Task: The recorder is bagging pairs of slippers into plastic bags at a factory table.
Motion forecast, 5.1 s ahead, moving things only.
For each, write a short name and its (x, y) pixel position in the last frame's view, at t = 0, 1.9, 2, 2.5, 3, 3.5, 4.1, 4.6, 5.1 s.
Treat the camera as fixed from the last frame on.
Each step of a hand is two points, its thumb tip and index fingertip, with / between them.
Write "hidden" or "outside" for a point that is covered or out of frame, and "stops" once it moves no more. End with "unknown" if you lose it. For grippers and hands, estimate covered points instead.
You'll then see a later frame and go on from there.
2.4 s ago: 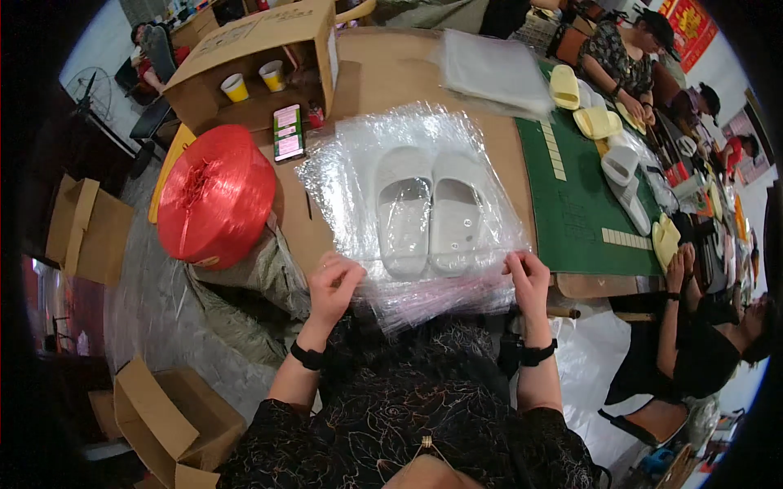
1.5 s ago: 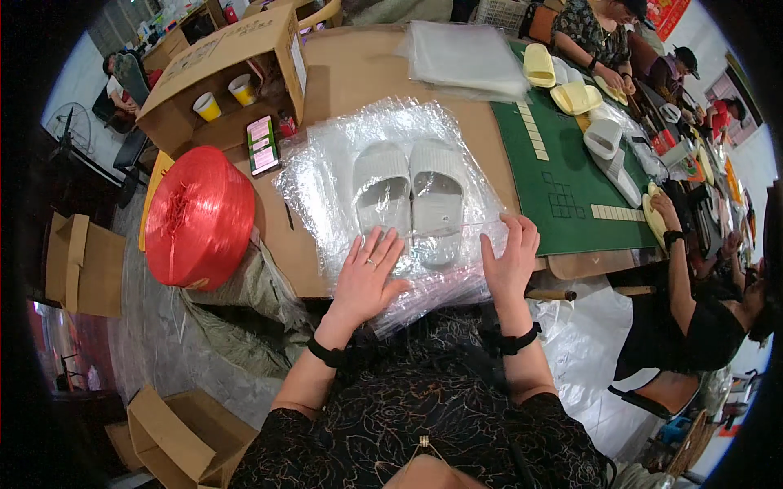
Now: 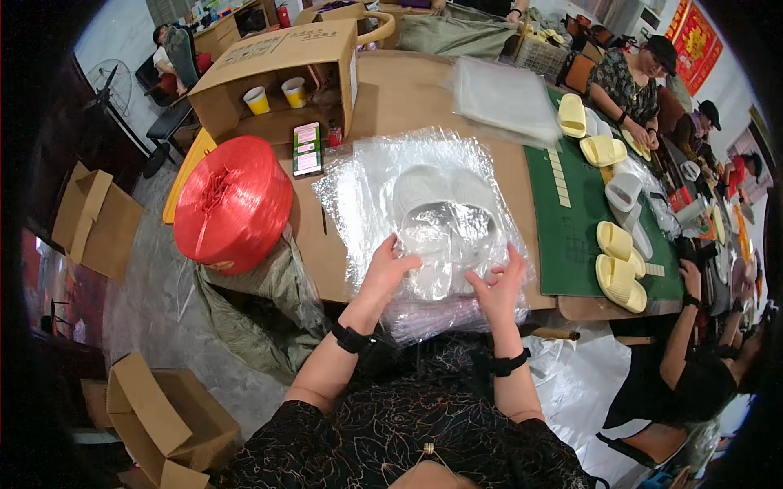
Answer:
pair of grey slippers in a clear bag: (445, 230) (223, 304) (254, 314) hidden hidden hidden hidden hidden hidden
green woven sack: (257, 312) (257, 312) (263, 295) (260, 307) (255, 336) (273, 330) (260, 304) stops
pair of yellow slippers: (620, 267) (620, 267) (620, 267) (620, 267) (620, 267) (620, 267) (620, 267) (618, 263) (568, 225)
left hand: (420, 257)/(413, 235) (272, 282)/(264, 272) (281, 314)/(275, 303) (268, 380)/(265, 380) (281, 406)/(270, 403) (301, 398)/(279, 379) (411, 282)/(406, 245) (417, 290)/(413, 253) unknown
right hand: (470, 275)/(512, 245) (449, 286)/(448, 279) (439, 289)/(439, 282) (440, 284)/(440, 280) (439, 286)/(439, 280) (431, 295)/(433, 284) (538, 260)/(548, 248) (616, 249)/(635, 256) (570, 220)/(572, 217)

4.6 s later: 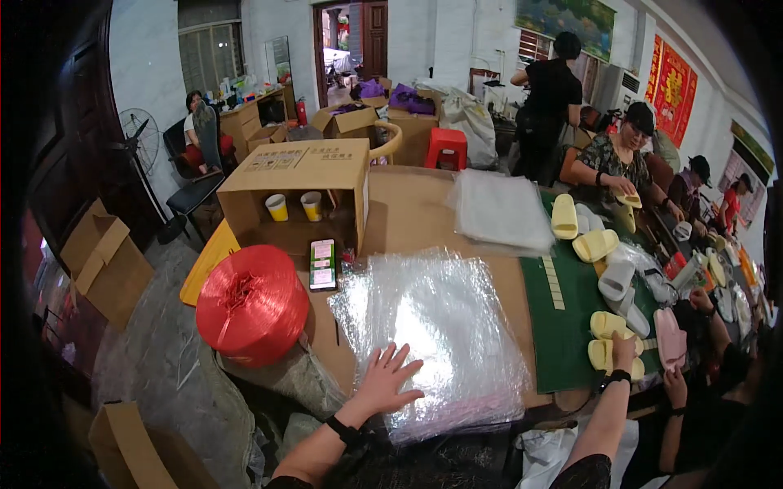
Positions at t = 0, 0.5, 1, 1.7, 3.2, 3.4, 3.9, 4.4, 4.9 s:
pair of yellow slippers: (615, 346) (563, 323) (544, 325) (445, 363) (528, 363) (534, 370) (510, 388) (479, 397) (542, 387)
right hand: (613, 333)/(633, 335) (565, 318)/(568, 313) (555, 326)/(554, 315) (446, 373)/(460, 355) (537, 378)/(540, 368) (542, 385)/(545, 375) (524, 403)/(527, 382) (492, 411)/(499, 399) (549, 403)/(553, 394)

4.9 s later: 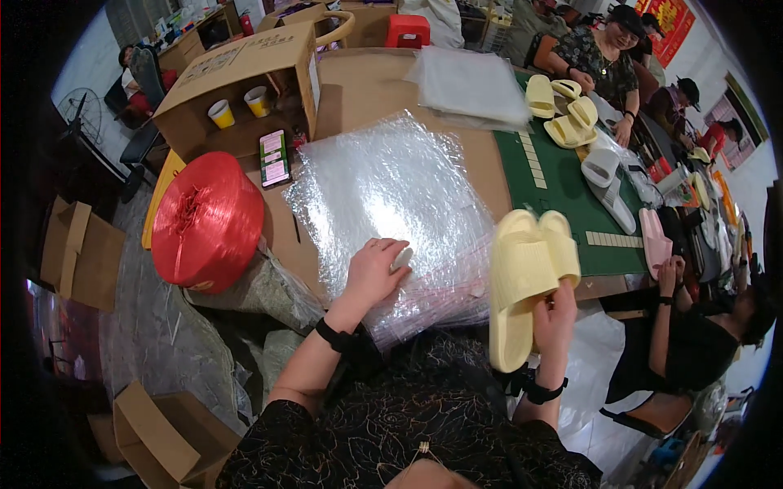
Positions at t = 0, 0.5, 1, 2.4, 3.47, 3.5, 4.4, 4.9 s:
pair of yellow slippers: (532, 279) (457, 295) (422, 215) (413, 219) (414, 213) (413, 213) (436, 208) (371, 269)
clear plastic bag: (391, 214) (394, 220) (409, 222) (412, 225) (412, 212) (410, 211) (437, 208) (374, 252)
left hand: (406, 263)/(404, 246) (399, 255)/(403, 246) (417, 289)/(424, 281) (347, 268)/(354, 272) (375, 254)/(357, 242) (376, 254)/(360, 243) (396, 280)/(400, 242) (337, 341)/(342, 313)
right hand: (539, 298)/(543, 286) (464, 309)/(470, 294) (425, 219)/(436, 209) (495, 253)/(491, 254) (441, 251)/(455, 241) (442, 251)/(455, 241) (458, 259)/(470, 236) (421, 327)/(413, 290)

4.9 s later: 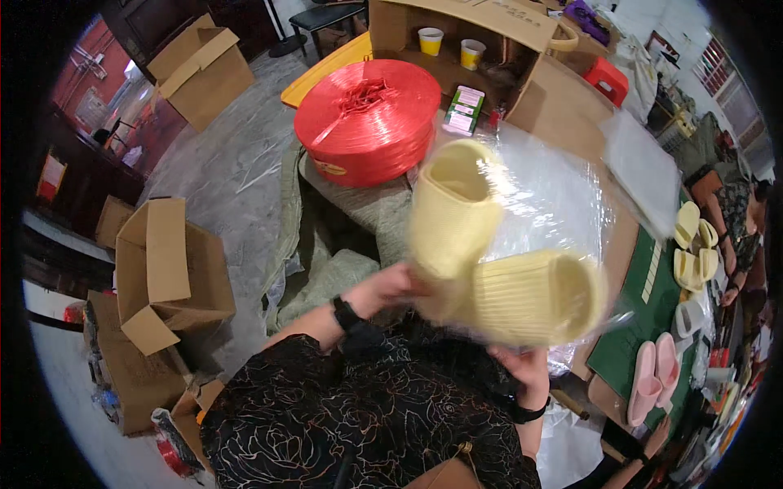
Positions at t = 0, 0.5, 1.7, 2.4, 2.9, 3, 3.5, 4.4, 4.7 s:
pair of yellow slippers: (495, 263) (322, 256) (327, 268) (333, 257) (339, 246) stops
clear plastic bag: (508, 251) (322, 256) (327, 268) (333, 257) (339, 246) stops
pair of pink slippers: (653, 377) (653, 377) (653, 377) (653, 366) (656, 277) (630, 258) (560, 247) (566, 259) (593, 285)
left hand: (414, 298)/(437, 278) (289, 271)/(302, 269) (337, 240)/(321, 238) (498, 289)/(512, 258) (501, 290)/(513, 259) (502, 290)/(514, 258) (503, 293)/(526, 258) (501, 295)/(517, 258) (496, 301)/(518, 258)
right hand: (497, 339)/(515, 306) (509, 310)/(515, 296) (595, 332)/(605, 326) (648, 384)/(659, 404) (672, 319)/(706, 307) (660, 304)/(696, 284) (605, 271)/(625, 253) (569, 247)/(576, 262) (599, 288)/(599, 291)

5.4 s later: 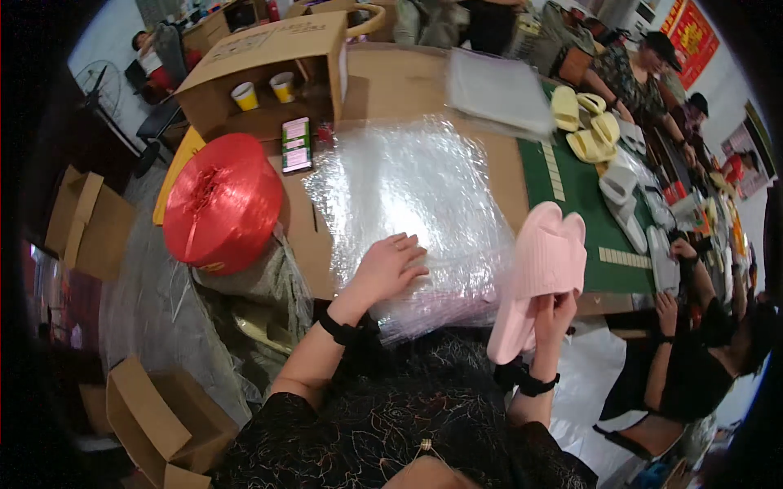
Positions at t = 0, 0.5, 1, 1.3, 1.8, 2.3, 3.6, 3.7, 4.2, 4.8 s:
pair of pink slippers: (541, 271) (501, 294) (474, 298) (475, 298) (451, 253) (425, 207) (441, 210) (445, 215) (440, 219) (457, 201)
clear plastic bag: (416, 214) (414, 214) (419, 218) (420, 219) (432, 227) (427, 224) (438, 218) (440, 222) (438, 216) (454, 201)
left hand: (423, 271)/(422, 251) (426, 246)/(428, 242) (439, 254)/(447, 240) (440, 263)/(446, 248) (449, 299)/(464, 281) (419, 320)/(428, 293) (356, 260)/(358, 257) (352, 262)/(353, 259) (361, 243)/(365, 240) (399, 277)/(405, 248)
right hand: (547, 283)/(549, 278) (506, 311)/(514, 283) (479, 315)/(485, 301) (479, 313)/(485, 301) (448, 268)/(455, 257) (417, 205)/(429, 194) (522, 247)/(519, 242) (527, 246)/(525, 239) (485, 260)/(488, 253) (462, 259)/(489, 243)

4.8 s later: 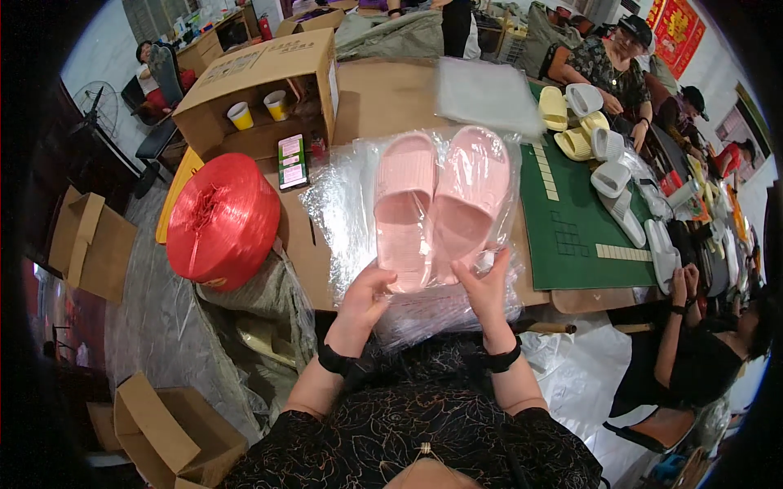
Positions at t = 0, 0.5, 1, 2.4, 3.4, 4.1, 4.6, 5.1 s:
pair of pink slippers: (440, 208) (379, 220) (275, 368) hidden hidden hidden hidden hidden
clear plastic bag: (440, 208) (384, 216) (275, 368) hidden hidden hidden hidden hidden
pair of grey slippers: (617, 198) (617, 198) (617, 198) (617, 198) (617, 198) (609, 191) (539, 192) (526, 193)
left hand: (392, 286)/(396, 258) (360, 305)/(352, 277) (265, 411)/(273, 404) (283, 316)/(271, 311) (400, 281)/(395, 251) (395, 288)/(389, 258) (396, 281)/(395, 251) (399, 278)/(394, 248)
right hand: (452, 264)/(479, 246) (429, 312)/(444, 257) (440, 271)/(438, 256) (423, 297)/(427, 270) (597, 198)/(607, 203) (594, 194)/(618, 207) (515, 204)/(545, 204) (609, 238)/(627, 252)

